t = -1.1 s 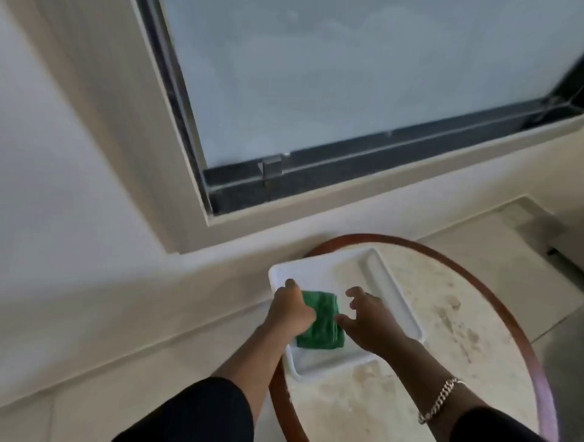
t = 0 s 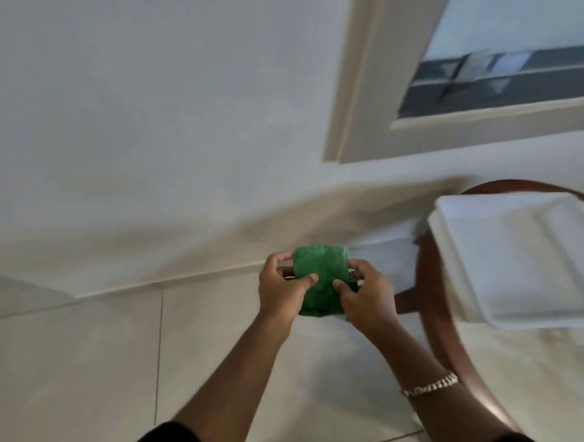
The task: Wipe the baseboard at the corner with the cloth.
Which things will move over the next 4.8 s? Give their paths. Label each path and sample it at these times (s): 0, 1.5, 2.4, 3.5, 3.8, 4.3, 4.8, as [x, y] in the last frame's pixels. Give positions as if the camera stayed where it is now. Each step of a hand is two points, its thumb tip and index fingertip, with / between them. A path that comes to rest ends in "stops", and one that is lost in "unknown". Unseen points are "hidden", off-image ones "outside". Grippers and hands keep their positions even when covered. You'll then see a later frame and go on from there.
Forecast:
green cloth: [322, 280] [256, 285] [258, 285] [232, 290] [255, 286] [253, 285] [257, 284]
left hand: [317, 277]/[298, 253] [222, 304]/[205, 288] [218, 306]/[201, 289] [213, 310]/[199, 291] stops
right hand: [337, 280]/[341, 264] [241, 285]/[253, 278] [244, 285]/[254, 277] [220, 295]/[228, 282] [245, 286]/[251, 277] [245, 286]/[249, 276] [252, 285]/[258, 274]

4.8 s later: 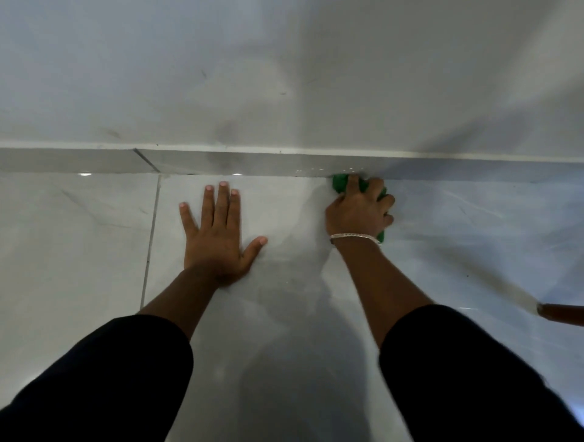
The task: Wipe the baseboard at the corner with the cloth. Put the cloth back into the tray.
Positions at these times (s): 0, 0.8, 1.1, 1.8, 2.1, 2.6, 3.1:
green cloth: [359, 205] [332, 197] [372, 191] [351, 166] [364, 160] hidden hidden
left hand: [263, 235]/[232, 190] [263, 235]/[233, 190] [263, 236]/[234, 192] [264, 234]/[234, 192] [274, 83]/[305, 122] unknown
right hand: [350, 203]/[361, 185] [321, 205]/[323, 185] [379, 187]/[401, 180] [348, 158]/[363, 157] [360, 162]/[380, 129] unknown

